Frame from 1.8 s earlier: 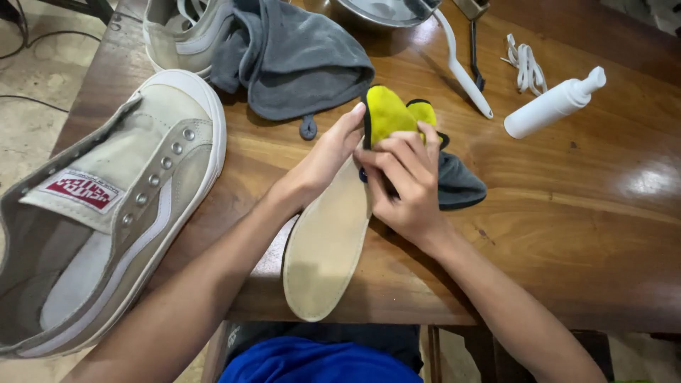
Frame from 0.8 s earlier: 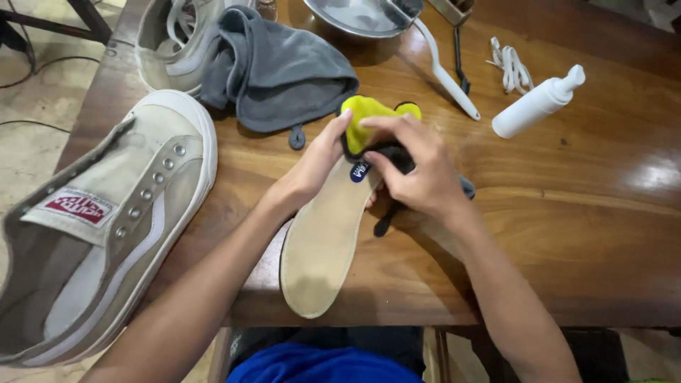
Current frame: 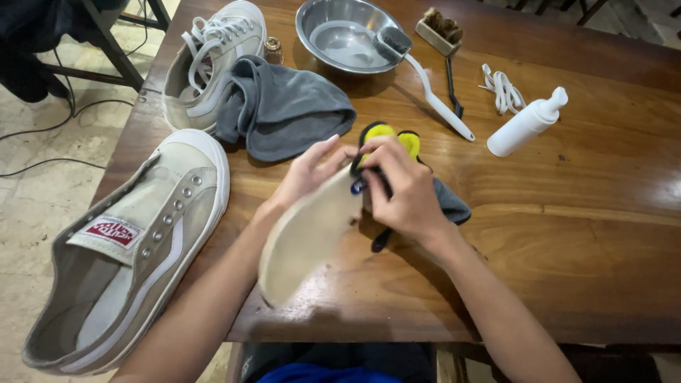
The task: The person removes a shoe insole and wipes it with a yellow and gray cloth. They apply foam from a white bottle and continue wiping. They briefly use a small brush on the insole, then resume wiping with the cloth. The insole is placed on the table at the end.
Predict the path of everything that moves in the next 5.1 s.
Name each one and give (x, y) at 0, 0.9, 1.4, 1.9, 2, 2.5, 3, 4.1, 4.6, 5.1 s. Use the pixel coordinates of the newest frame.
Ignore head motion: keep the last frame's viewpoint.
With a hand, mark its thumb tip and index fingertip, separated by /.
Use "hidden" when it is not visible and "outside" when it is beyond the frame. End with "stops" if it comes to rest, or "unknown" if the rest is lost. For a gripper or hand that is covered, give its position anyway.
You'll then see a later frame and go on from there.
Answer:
beige shoe insole: (319, 223) (324, 206) (319, 200) (318, 202) (318, 203) (317, 202) (323, 205) (335, 229) stops
yellow and gray cloth: (402, 165) (409, 196) (409, 202) (408, 205) (404, 201) (408, 205) (414, 191) (419, 189) stops
left hand: (336, 138)/(365, 154) (351, 164)/(368, 186) (348, 157)/(364, 187) (348, 162)/(366, 195) (347, 161)/(363, 194) (346, 163)/(363, 198) (350, 162)/(365, 196) (371, 176)/(385, 208) (385, 180)/(385, 216) (365, 177)/(382, 207)
right hand: (364, 167)/(366, 170) (383, 150)/(391, 143) (367, 164)/(372, 157) (367, 159)/(374, 152) (368, 160)/(373, 154) (364, 164)/(372, 160) (409, 129)/(416, 132) (422, 153)/(431, 142) (402, 169)/(412, 160) (405, 160)/(414, 149)

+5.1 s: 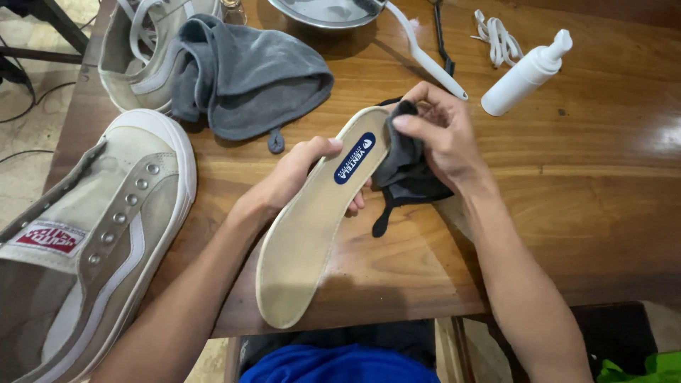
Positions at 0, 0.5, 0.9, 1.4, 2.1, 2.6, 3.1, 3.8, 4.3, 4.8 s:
beige shoe insole: (317, 210) (305, 232) (306, 238) (308, 233) (311, 224) (303, 233) (298, 243) (298, 241) (301, 244) (331, 234)
yellow and gray cloth: (406, 160) (396, 169) (398, 176) (393, 169) (395, 162) (391, 168) (388, 175) (387, 176) (383, 166) (381, 169)
left hand: (345, 146)/(367, 178) (352, 149)/(351, 173) (347, 157)/(344, 171) (345, 150)/(337, 164) (341, 136)/(340, 158) (340, 137)/(335, 159) (331, 144)/(333, 161) (333, 143)/(336, 160) (328, 138)/(333, 155) (321, 132)/(324, 147)
right hand: (389, 123)/(399, 110) (375, 128)/(380, 119) (364, 134)/(371, 126) (367, 126)/(376, 118) (369, 120)/(375, 108) (373, 140)/(372, 123) (366, 148)/(365, 135) (362, 149)/(362, 134) (345, 160)/(354, 148) (348, 159)/(366, 150)

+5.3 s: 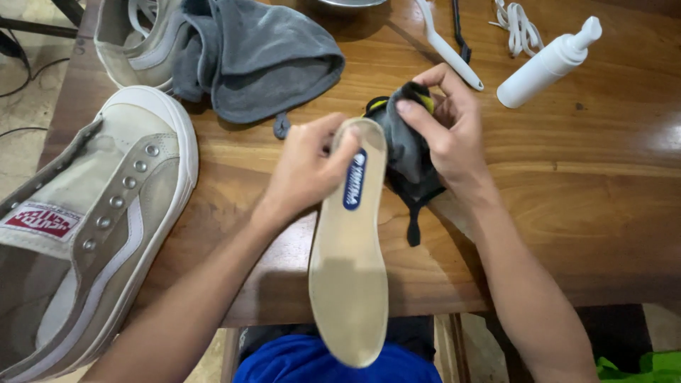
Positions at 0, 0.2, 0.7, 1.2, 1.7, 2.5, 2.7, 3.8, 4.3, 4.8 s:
beige shoe insole: (348, 236) (334, 214) (336, 236) (337, 223) (324, 203) (305, 177) (308, 166) (319, 186) stops
yellow and gray cloth: (406, 144) (397, 155) (395, 155) (396, 163) (390, 155) (398, 158) (399, 156) (384, 152) (387, 144) (363, 173)
left hand: (355, 130)/(337, 156) (325, 103)/(332, 120) (348, 132)/(347, 139) (338, 118)/(339, 127) (305, 91)/(313, 109) (275, 59)/(277, 100) (275, 69)/(325, 90) (315, 84)/(357, 103) (320, 78)/(367, 104) (324, 81)/(360, 92)
right hand: (398, 103)/(416, 95) (366, 131)/(372, 114) (362, 129)/(372, 117) (355, 145)/(362, 134) (335, 163)/(338, 146) (330, 204)/(354, 185) (326, 192)/(342, 175) (303, 194)/(302, 190) (320, 156)/(317, 151) (308, 246)/(302, 247)

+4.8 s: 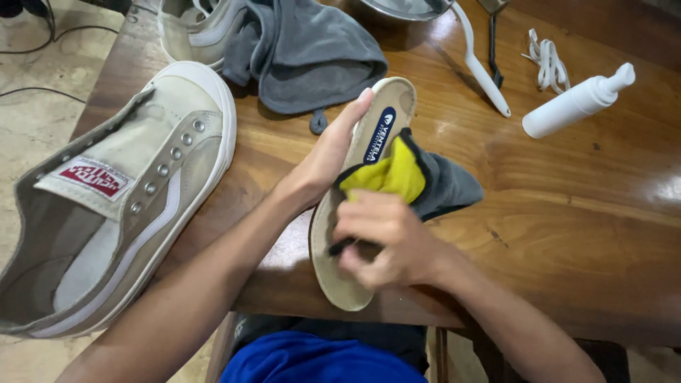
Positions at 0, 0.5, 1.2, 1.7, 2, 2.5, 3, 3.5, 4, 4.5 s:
beige shoe insole: (351, 186) (352, 198) (344, 201) (352, 203) (339, 206) (348, 203) (346, 203) (335, 210) (341, 210) (346, 204)
yellow and gray cloth: (404, 181) (431, 150) (428, 156) (432, 146) (429, 153) (424, 155) (427, 149) (431, 153) (439, 164) (426, 218)
left hand: (383, 88)/(405, 103) (378, 103)/(402, 113) (373, 102)/(391, 134) (384, 109)/(400, 165) (378, 117)/(391, 146) (383, 105)/(398, 135) (394, 108)/(406, 136) (394, 114)/(396, 126) (401, 113)/(400, 149) (389, 112)/(392, 164)
right hand: (340, 244)/(334, 244) (371, 163)/(364, 162) (355, 181)/(349, 182) (411, 113)/(410, 111) (348, 182)/(349, 188) (394, 140)/(392, 139) (391, 151)/(374, 150) (371, 192)/(355, 186) (382, 190)/(367, 191) (354, 254)/(331, 249)

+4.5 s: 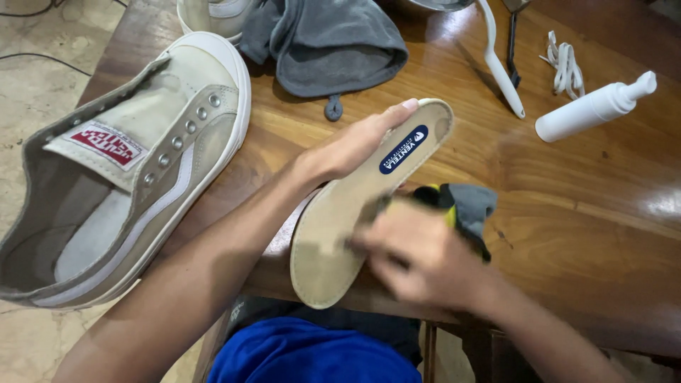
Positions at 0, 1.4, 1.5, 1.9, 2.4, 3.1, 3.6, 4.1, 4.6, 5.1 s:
beige shoe insole: (362, 194) (366, 172) (363, 173) (364, 170) (361, 176) (367, 177) (367, 179) (371, 184) stops
yellow and gray cloth: (447, 213) (420, 201) (410, 202) (409, 199) (408, 201) (428, 197) (415, 210) (445, 188) (442, 216) (426, 235)
left hand: (415, 101)/(411, 156) (430, 74)/(437, 103) (430, 75)/(436, 106) (432, 79)/(438, 113) (432, 81)/(438, 119) (431, 84)/(440, 127) (417, 78)/(391, 153) (404, 81)/(423, 80) (412, 72)/(400, 164) (410, 77)/(405, 164)
right hand: (369, 245)/(346, 238) (325, 221)/(330, 223) (317, 237)/(324, 232) (319, 237)/(319, 232) (323, 253)/(320, 251) (340, 199)/(340, 193) (331, 256)/(316, 258) (385, 229)/(380, 218) (378, 238)/(369, 221) (372, 294)/(365, 301)

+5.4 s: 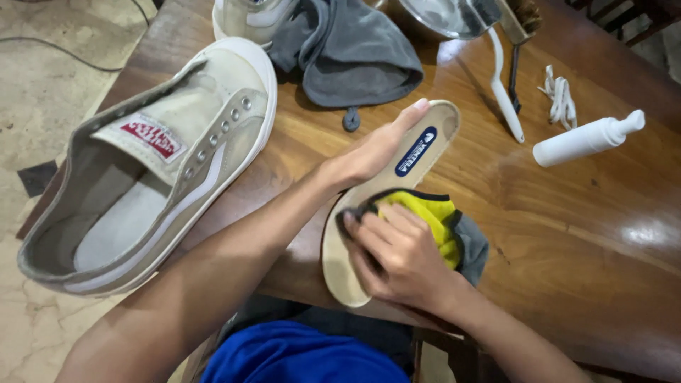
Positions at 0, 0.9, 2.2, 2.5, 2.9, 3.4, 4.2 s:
beige shoe insole: (381, 189) (383, 191) (373, 194) (371, 202) (365, 205) (363, 204) (367, 189)
yellow and gray cloth: (431, 227) (436, 229) (437, 198) (419, 190) (423, 210) (416, 213) (397, 203)
left hand: (443, 106)/(437, 158) (432, 113)/(432, 160) (449, 108)/(441, 141) (448, 113)/(442, 134) (455, 116)/(451, 128) (438, 126)/(441, 135) (429, 110)/(430, 147)
right hand: (352, 240)/(352, 241) (364, 245)/(355, 241) (376, 215)/(357, 206) (417, 170)/(398, 162) (414, 151)/(423, 150) (385, 161)/(434, 172) (369, 183)/(393, 183)

